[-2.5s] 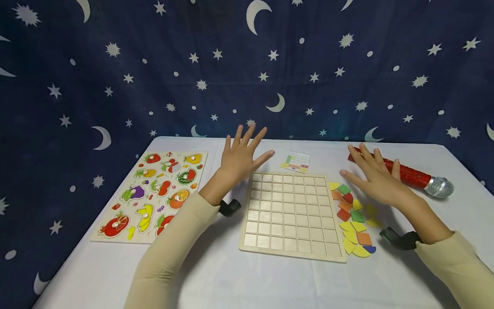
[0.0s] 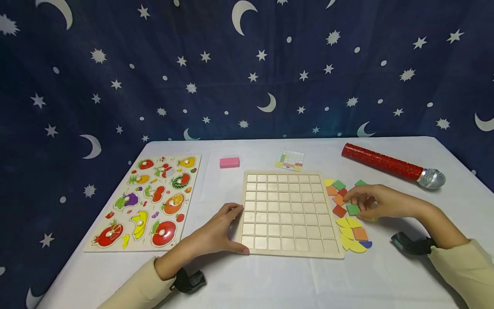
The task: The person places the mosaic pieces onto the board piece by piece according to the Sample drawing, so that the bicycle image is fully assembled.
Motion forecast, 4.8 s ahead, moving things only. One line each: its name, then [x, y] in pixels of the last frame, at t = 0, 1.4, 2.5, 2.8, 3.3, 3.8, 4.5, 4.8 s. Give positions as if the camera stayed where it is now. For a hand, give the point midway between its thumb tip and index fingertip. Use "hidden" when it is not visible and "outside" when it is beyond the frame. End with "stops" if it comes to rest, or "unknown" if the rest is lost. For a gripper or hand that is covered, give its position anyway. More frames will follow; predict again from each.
green square mosaic tile: [353, 209] [348, 203] [313, 197] [303, 196] [285, 196] [270, 196] [261, 194] [260, 195]
right hand: [354, 211] [350, 207] [314, 201] [305, 198] [287, 198] [272, 199] [264, 197] [264, 196]

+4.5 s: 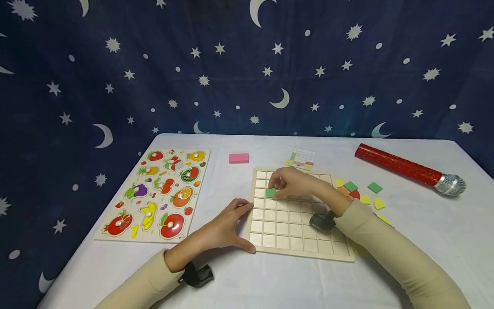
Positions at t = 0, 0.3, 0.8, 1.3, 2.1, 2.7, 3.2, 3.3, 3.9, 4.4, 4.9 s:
right hand: [274, 195] [274, 194] [277, 192] [292, 192] [321, 197] [339, 187] [348, 186] stops

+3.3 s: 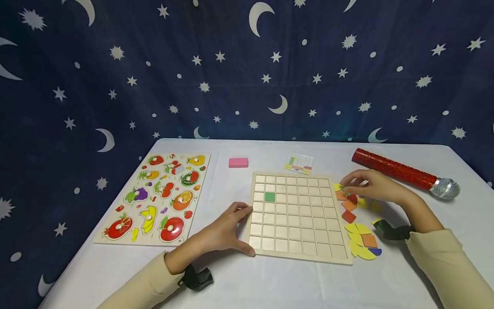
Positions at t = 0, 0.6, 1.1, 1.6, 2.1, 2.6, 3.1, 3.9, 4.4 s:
green square mosaic tile: [349, 190] [349, 191] [349, 190] [351, 190] [353, 188] [353, 188] [352, 187] [340, 187] [324, 195]
right hand: [346, 189] [351, 193] [350, 191] [348, 192] [351, 190] [353, 190] [353, 189] [340, 190] [324, 197]

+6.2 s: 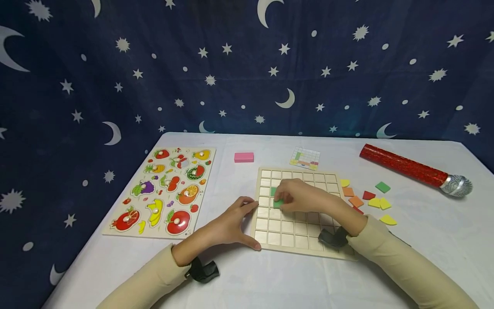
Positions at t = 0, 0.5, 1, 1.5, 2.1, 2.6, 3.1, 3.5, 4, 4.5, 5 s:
right hand: [281, 207] [278, 204] [282, 204] [298, 201] [324, 198] [346, 188] [361, 181] [373, 179] [384, 183] [383, 189] [385, 189]

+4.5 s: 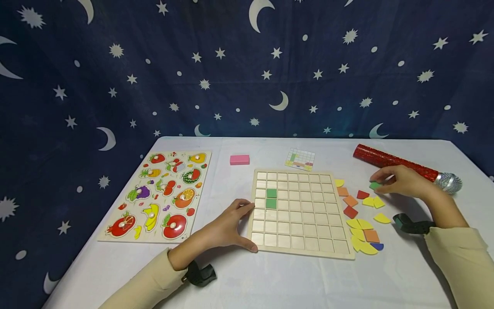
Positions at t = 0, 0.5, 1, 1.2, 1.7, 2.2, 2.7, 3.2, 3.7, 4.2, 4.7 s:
green square mosaic tile: [375, 185] [375, 185] [373, 184] [370, 183] [362, 184] [352, 186] [342, 192] [331, 198] [317, 204] [295, 212] [281, 214]
right hand: [376, 188] [378, 188] [375, 186] [373, 186] [363, 187] [353, 190] [343, 194] [332, 201] [317, 208] [296, 217] [282, 220]

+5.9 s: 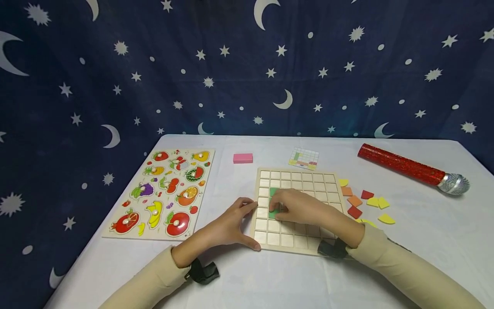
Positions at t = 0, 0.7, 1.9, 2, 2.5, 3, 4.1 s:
right hand: [276, 217] [293, 216] [335, 188] [337, 186] [346, 182] stops

